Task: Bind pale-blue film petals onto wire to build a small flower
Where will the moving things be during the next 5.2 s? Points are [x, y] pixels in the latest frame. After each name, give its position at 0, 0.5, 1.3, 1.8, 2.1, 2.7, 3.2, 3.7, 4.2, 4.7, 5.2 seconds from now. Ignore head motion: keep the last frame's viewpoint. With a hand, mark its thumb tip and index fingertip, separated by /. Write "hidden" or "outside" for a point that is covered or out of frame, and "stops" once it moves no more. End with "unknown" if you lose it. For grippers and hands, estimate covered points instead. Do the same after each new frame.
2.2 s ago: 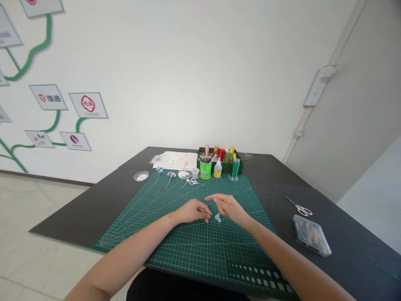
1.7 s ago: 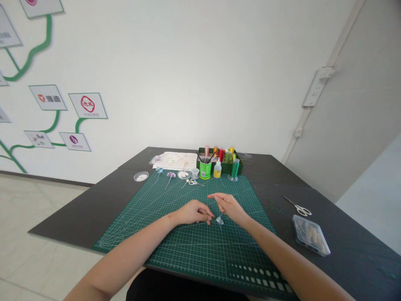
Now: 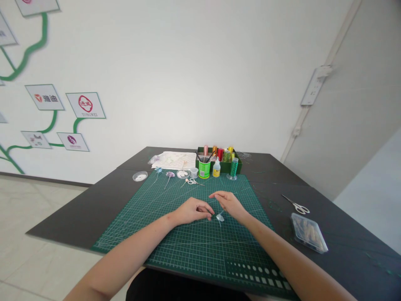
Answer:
pale-blue film flower on wire stem: [220, 217] [218, 214] [215, 200] [211, 192] [209, 191] [208, 190] [208, 191] [207, 191] [216, 215] [218, 222] [219, 216]
left hand: [213, 217]/[214, 215] [212, 214]/[213, 212] [208, 203]/[209, 201] [206, 197]/[206, 195] [205, 195]/[205, 193] [204, 194]/[204, 193] [204, 195]/[204, 194] [203, 195]/[202, 193] [209, 216]/[211, 214] [211, 221]/[213, 221] [212, 216]/[211, 215]
right hand: [215, 195]/[209, 198] [220, 192]/[217, 195] [229, 188]/[230, 192] [234, 189]/[228, 184] [232, 192]/[226, 195] [213, 200]/[211, 204] [205, 206]/[202, 198] [208, 204]/[204, 208] [215, 194]/[209, 200] [219, 190]/[212, 192] [218, 193]/[212, 195]

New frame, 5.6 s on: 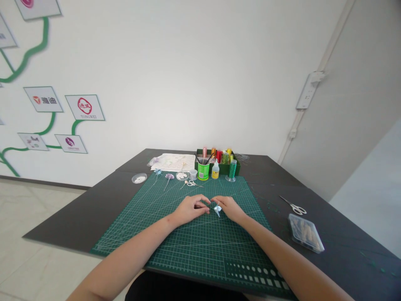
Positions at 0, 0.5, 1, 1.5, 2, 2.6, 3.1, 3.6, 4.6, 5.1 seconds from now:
pale-blue film flower on wire stem: [217, 209] [216, 206] [211, 197] [211, 196] [210, 196] [205, 193] [206, 190] [215, 165] [227, 145] [248, 190]
left hand: [209, 210]/[210, 205] [208, 206]/[212, 204] [204, 199]/[207, 197] [205, 199]/[207, 196] [204, 199]/[206, 196] [199, 197]/[201, 194] [200, 194]/[202, 192] [206, 170]/[210, 167] [205, 156]/[213, 148] [230, 190]/[234, 193]
right hand: [215, 200]/[210, 204] [216, 203]/[211, 208] [217, 194]/[217, 202] [220, 191]/[220, 192] [210, 201]/[204, 200] [206, 210]/[203, 222] [205, 217]/[206, 223] [210, 193]/[204, 176] [241, 199]/[215, 186] [242, 155]/[226, 155]

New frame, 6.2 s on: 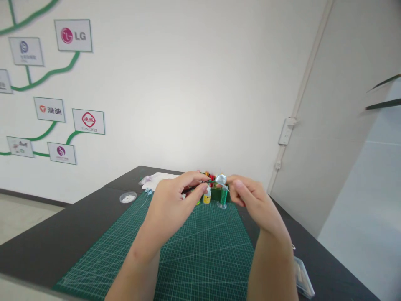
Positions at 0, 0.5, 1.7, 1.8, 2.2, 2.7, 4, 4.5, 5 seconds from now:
pale-blue film flower on wire stem: [220, 181] [219, 179] [218, 176] [218, 176] [220, 185] [223, 192] [231, 210] [233, 211] [236, 209]
left hand: [204, 185]/[211, 182] [206, 183]/[212, 180] [204, 181]/[210, 179] [203, 181]/[210, 179] [206, 187]/[213, 187] [207, 194]/[214, 197] [215, 208]/[219, 215] [218, 210]/[220, 213] [220, 208]/[220, 212]
right hand: [231, 180]/[222, 192] [251, 169]/[249, 169] [213, 191]/[203, 191] [214, 193]/[204, 191] [214, 204]/[203, 203] [220, 206]/[206, 205] [236, 188]/[220, 193] [237, 181]/[221, 179] [235, 176]/[221, 180]

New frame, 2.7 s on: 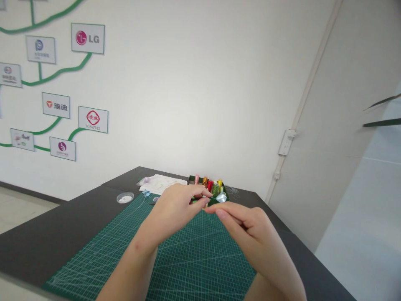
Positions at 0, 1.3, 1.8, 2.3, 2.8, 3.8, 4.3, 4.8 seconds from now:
pale-blue film flower on wire stem: [221, 198] [228, 216] [229, 218] [233, 216] [222, 183] [218, 181] [222, 184] [216, 176]
left hand: [205, 199]/[212, 203] [212, 213]/[215, 221] [215, 216]/[217, 219] [217, 214]/[217, 218] [206, 187]/[207, 179] [207, 186]/[207, 184] [209, 187]/[210, 186] [206, 183]/[207, 180]
right hand: [217, 211]/[203, 210] [233, 195]/[218, 198] [235, 188]/[220, 185] [233, 183]/[219, 186] [226, 183]/[212, 190] [222, 176]/[214, 187] [223, 176]/[220, 176] [220, 191]/[207, 177]

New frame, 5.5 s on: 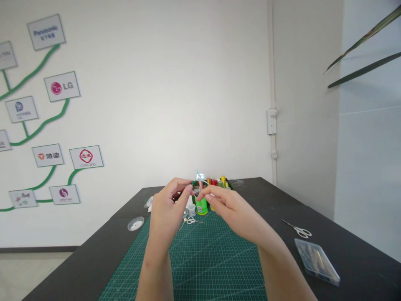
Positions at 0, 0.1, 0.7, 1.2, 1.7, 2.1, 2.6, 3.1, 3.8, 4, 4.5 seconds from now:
pale-blue film flower on wire stem: [200, 177] [200, 177] [213, 199] [221, 208] [222, 211] [224, 213] [219, 198] [204, 181] [205, 180] [204, 178] [201, 176]
left hand: [191, 187]/[193, 186] [191, 187]/[193, 186] [206, 202]/[208, 208] [206, 213]/[212, 216] [208, 214]/[213, 216] [207, 215]/[212, 216] [204, 204]/[210, 197] [191, 191]/[194, 185] [192, 191]/[196, 183] [191, 190]/[194, 182] [190, 188]/[192, 181]
right hand: [206, 194]/[197, 202] [206, 197]/[199, 208] [216, 194]/[203, 197] [216, 189]/[204, 194] [216, 190]/[205, 195] [216, 190]/[205, 196] [216, 191]/[208, 199] [218, 184]/[210, 194] [207, 215]/[195, 181] [197, 225]/[188, 188] [201, 194]/[193, 192]

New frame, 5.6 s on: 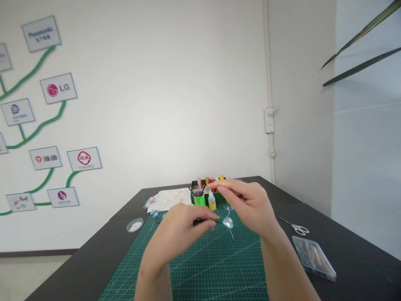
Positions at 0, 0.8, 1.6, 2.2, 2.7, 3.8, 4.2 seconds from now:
pale-blue film flower on wire stem: [227, 222] [216, 194] [184, 168] [186, 171] [221, 210] [222, 215] [222, 209]
left hand: [211, 222]/[220, 225] [199, 202]/[201, 198] [175, 184]/[174, 173] [177, 184]/[179, 177] [207, 211]/[214, 211] [207, 217]/[215, 219] [205, 214]/[210, 209]
right hand: [220, 189]/[207, 188] [212, 180]/[202, 181] [207, 193]/[202, 200] [209, 199]/[207, 211] [212, 187]/[203, 191] [211, 184]/[203, 187] [213, 182]/[204, 184]

